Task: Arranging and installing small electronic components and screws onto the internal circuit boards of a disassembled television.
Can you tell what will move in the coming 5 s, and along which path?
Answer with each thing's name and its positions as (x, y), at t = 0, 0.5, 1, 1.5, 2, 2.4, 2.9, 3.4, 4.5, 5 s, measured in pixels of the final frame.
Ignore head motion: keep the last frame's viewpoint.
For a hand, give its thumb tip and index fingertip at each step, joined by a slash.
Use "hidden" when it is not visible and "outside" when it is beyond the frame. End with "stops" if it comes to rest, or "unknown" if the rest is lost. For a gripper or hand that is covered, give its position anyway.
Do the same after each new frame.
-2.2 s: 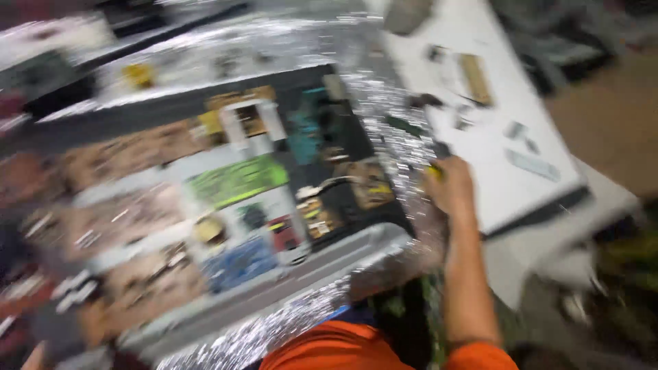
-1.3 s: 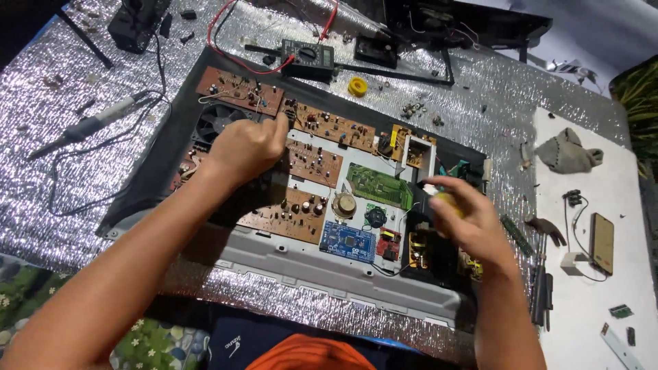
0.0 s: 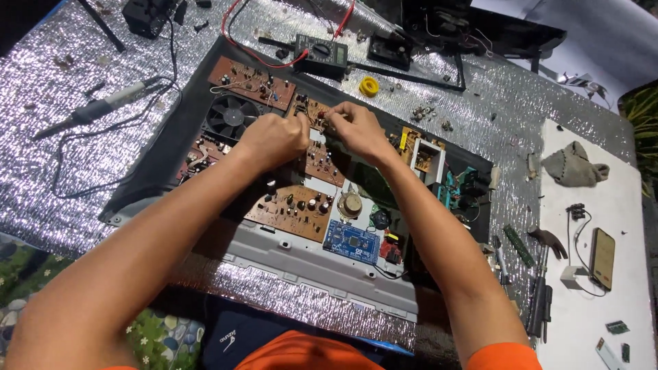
yellow lighter: (330, 124) (327, 125) (326, 122) (321, 127) (320, 125) (318, 126) (319, 124) (318, 123) (324, 109) (322, 107)
left hand: (295, 127)/(299, 112) (291, 122)/(295, 107) (291, 121)/(292, 113) (292, 122)/(291, 115) (293, 124)/(292, 114) (294, 126)/(294, 114) (294, 125)/(296, 111) (294, 124)/(297, 110) (292, 124)/(292, 119) (292, 123)/(283, 133)
right hand: (330, 119)/(326, 122) (328, 117)/(322, 121) (325, 117)/(319, 117) (322, 121)/(320, 119) (324, 118)/(326, 124) (323, 117)/(326, 125) (326, 114)/(327, 125) (323, 112)/(325, 123) (320, 94)/(329, 113) (318, 94)/(324, 105)

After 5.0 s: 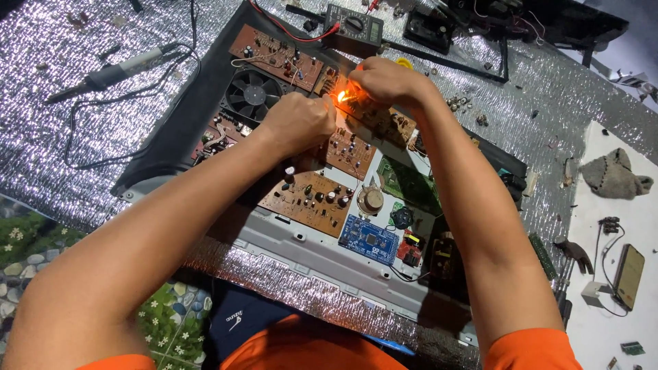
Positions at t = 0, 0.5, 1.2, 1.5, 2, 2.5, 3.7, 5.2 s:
yellow lighter: (356, 94) (355, 88) (353, 86) (352, 86) (351, 87) (350, 91) (389, 101) (355, 105)
left hand: (321, 110)/(310, 120) (322, 110)/(327, 100) (322, 109)/(319, 102) (321, 110)/(323, 98) (318, 110)/(324, 98) (319, 111)/(321, 100) (328, 119)/(325, 114) (314, 97)/(277, 129)
right hand: (353, 79)/(357, 91) (354, 78)/(363, 91) (355, 80)/(363, 92) (355, 79)/(364, 89) (351, 79)/(363, 93) (350, 85)/(365, 101) (386, 115)/(384, 97) (352, 109)/(340, 100)

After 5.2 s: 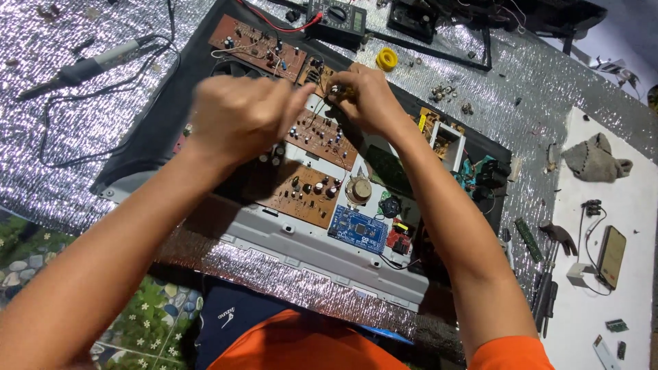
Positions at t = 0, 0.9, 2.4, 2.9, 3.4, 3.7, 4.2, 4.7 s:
yellow lighter: (344, 92) (339, 96) (333, 132) (326, 120) (323, 119) stops
left hand: (303, 83)/(266, 117) outside/(6, 262) (203, 289)/(198, 296) (204, 291)/(204, 301) (202, 295)/(203, 302) (203, 297)/(204, 302) (206, 300)/(207, 302) (211, 313)/(207, 316)
right hand: (341, 97)/(329, 88) (333, 99)/(326, 91) (328, 133)/(309, 115) (328, 135)/(301, 114) (324, 132)/(299, 117) (321, 131)/(296, 119) (312, 134)/(294, 115) (317, 139)/(298, 116)

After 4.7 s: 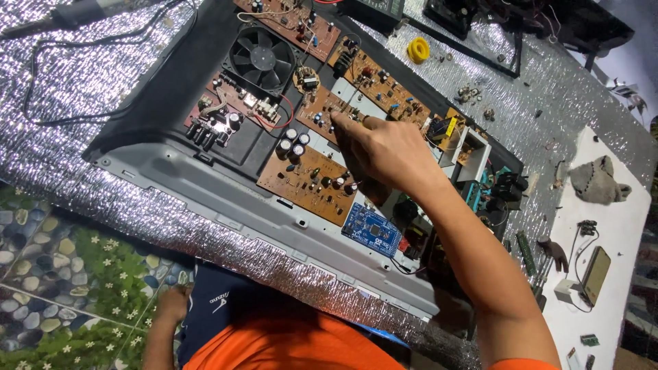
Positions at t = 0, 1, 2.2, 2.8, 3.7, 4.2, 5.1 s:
yellow lighter: (359, 119) (377, 127) (387, 96) (365, 120) (349, 118) stops
left hand: (194, 292)/(189, 295) (185, 311)/(187, 306) (188, 305)/(189, 309) (197, 302)/(190, 305) (197, 302)/(193, 308) stops
right hand: (353, 138)/(336, 110) (370, 133)/(364, 117) (379, 104)/(371, 77) (367, 128)/(352, 109) (359, 107)/(350, 116) (356, 101)/(342, 116) (359, 98)/(353, 113)

